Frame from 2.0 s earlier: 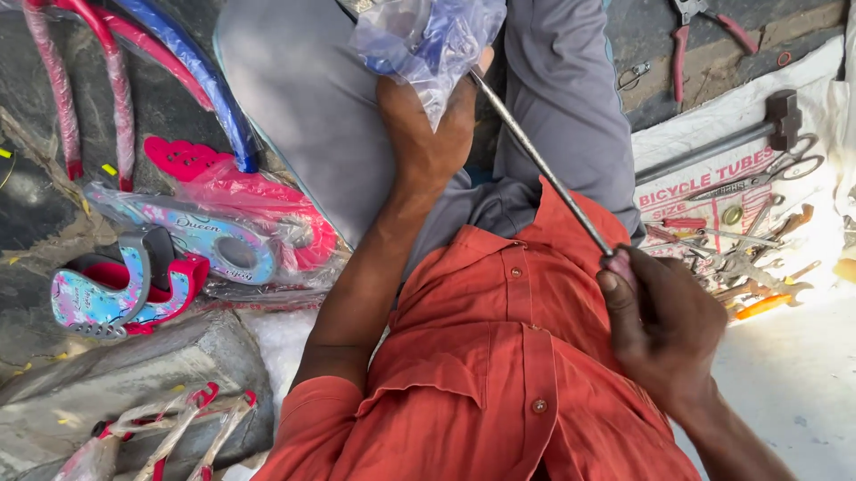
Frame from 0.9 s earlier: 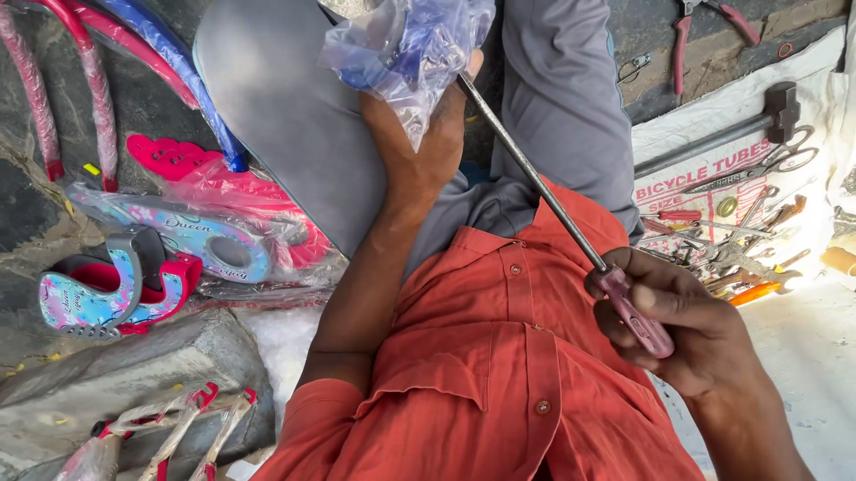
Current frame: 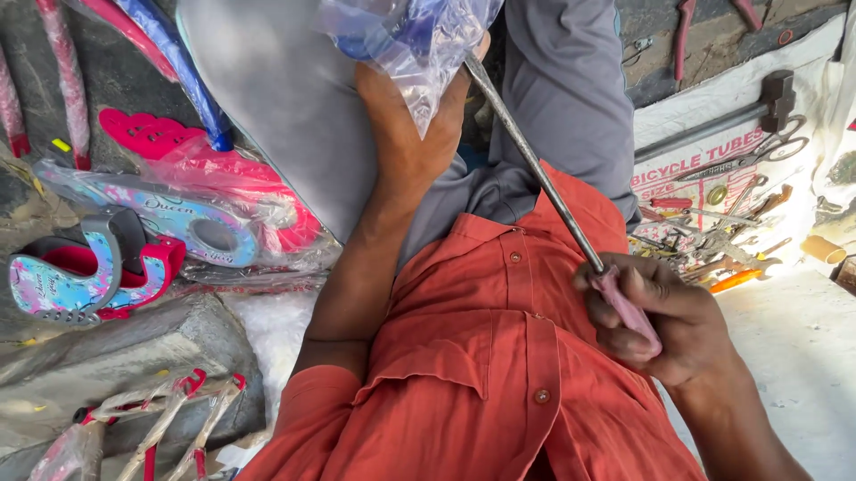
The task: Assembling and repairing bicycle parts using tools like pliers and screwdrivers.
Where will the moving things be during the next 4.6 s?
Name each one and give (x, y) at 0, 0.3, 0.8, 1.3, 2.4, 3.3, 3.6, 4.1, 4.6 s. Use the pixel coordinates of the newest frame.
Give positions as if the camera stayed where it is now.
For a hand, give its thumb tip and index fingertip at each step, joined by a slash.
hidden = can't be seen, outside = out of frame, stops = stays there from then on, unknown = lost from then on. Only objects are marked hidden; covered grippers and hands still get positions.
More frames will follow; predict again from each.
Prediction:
long pink-handled screwdriver: (562, 210) (559, 207) (562, 199) (547, 195) (546, 202) (548, 191) (551, 195) (540, 190) (538, 195)
blue mudguard with wire stays: (408, 27) (406, 40) (409, 45) (399, 37) (398, 20) (395, 27) (408, 29) (384, 25) (376, 34)
left hand: (464, 65)/(410, 43) (468, 69)/(447, 48) (469, 66)/(467, 50) (464, 54)/(454, 45) (464, 37)/(453, 32) (454, 37)/(438, 46) (449, 45)/(437, 59) (438, 38)/(427, 39) (441, 48)/(426, 50)
right hand: (639, 286)/(601, 294) (610, 287)/(600, 281) (610, 288)/(603, 281) (588, 285)/(599, 277) (610, 300)/(590, 288) (588, 285)/(603, 277) (615, 295)/(612, 281) (589, 296)/(594, 275) (590, 291)/(612, 266)

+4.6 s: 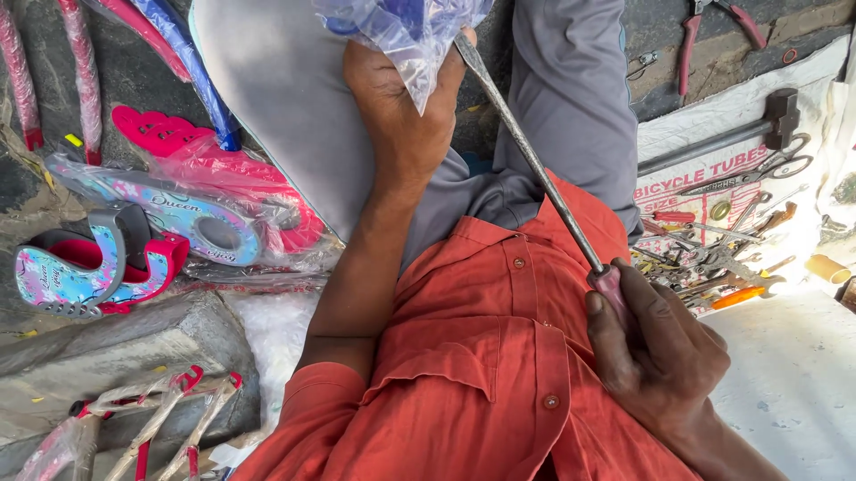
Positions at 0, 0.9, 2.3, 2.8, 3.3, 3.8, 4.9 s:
long pink-handled screwdriver: (551, 191) (541, 191) (548, 197) (722, 121) (767, 50) stops
blue mudguard with wire stays: (401, 19) (402, 20) (393, 10) outside outside outside hidden
left hand: (465, 36)/(450, 37) (441, 32)/(419, 22) (442, 31)/(418, 40) (487, 33)/outside (533, 96)/outside (480, 172)/(402, 114) unknown
right hand: (600, 289)/(624, 264) (619, 278)/(571, 291) (624, 307)/(628, 275) (723, 207)/(704, 195) (694, 84)/(686, 74) outside outside

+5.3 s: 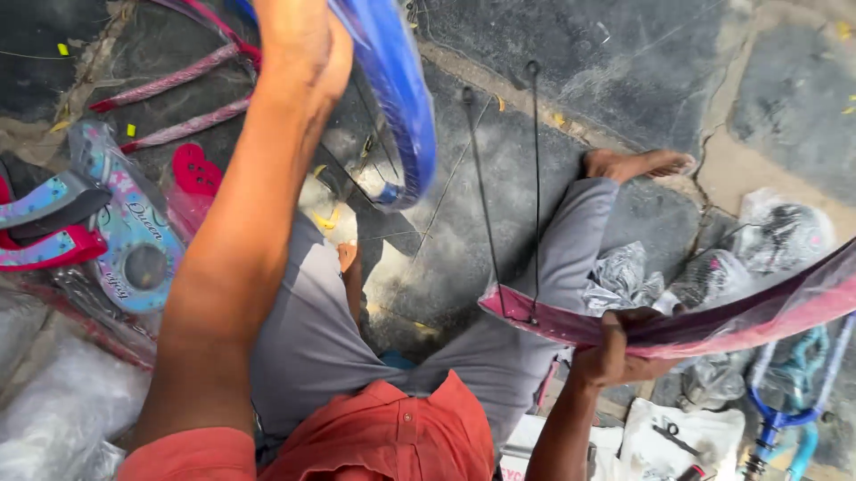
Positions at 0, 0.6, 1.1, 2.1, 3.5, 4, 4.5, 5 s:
blue mudguard with wire stays: (395, 80) (498, 99) (599, 101) (605, 132) hidden hidden hidden hidden
pink mudguard with wire stays: (722, 331) (533, 80) (621, 99) (615, 145) hidden hidden hidden hidden
blue plastic-wrapped mudguard: (495, 153) (495, 153) (495, 153) (308, 103) (478, 281) (490, 291) (500, 299) (573, 316)
red-brown-handled flat screwdriver: hidden hidden hidden hidden outside outside outside (602, 404)
left hand: outside (478, 1)/outside (533, 76)/outside (305, 58)/(295, 52) (508, 290)/(490, 275) unknown
right hand: (616, 317)/(684, 303) (493, 249)/(549, 242) (546, 151)/(579, 138) (552, 213)/(556, 210) (464, 348)/(513, 321) outside outside (636, 461)/(627, 440)

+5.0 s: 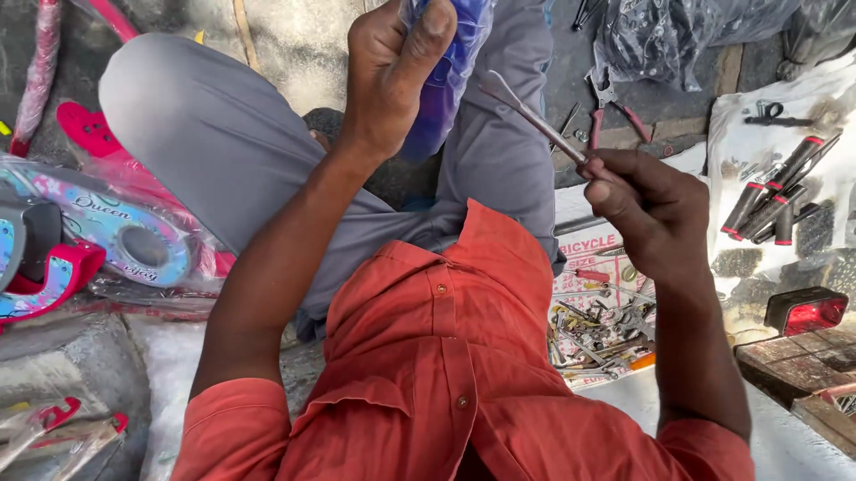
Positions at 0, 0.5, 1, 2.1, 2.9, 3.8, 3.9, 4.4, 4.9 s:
blue plastic-wrapped mudguard: (455, 47) (438, 32) (443, 12) (428, 46) (477, 54) (442, 21) (449, 24) (514, 81) (499, 47)
red-brown-handled flat screwdriver: (559, 140) (542, 119) (535, 122) (571, 185) (571, 185) hidden hidden hidden hidden
pink-handled pliers: (610, 107) (610, 107) (610, 107) (610, 107) (774, 76) (535, 93) (550, 80) (621, 93) (628, 66)
left hand: (437, 22)/(435, 64) (419, 13)/(430, 55) (426, 22)/(419, 71) outside/(388, 21) (477, 52)/(473, 80) (421, 17)/(445, 52) (431, 40)/(454, 62) (520, 105)/(503, 80) (535, 91)/(516, 77)
right hand: (599, 188)/(595, 168) (579, 158)/(588, 125) (571, 161)/(574, 127) (596, 114)/(607, 120) (736, 157)/(743, 105) (596, 99)/(584, 77) (610, 93)/(594, 70) (750, 72)/(768, 15) (731, 60)/(792, 65)

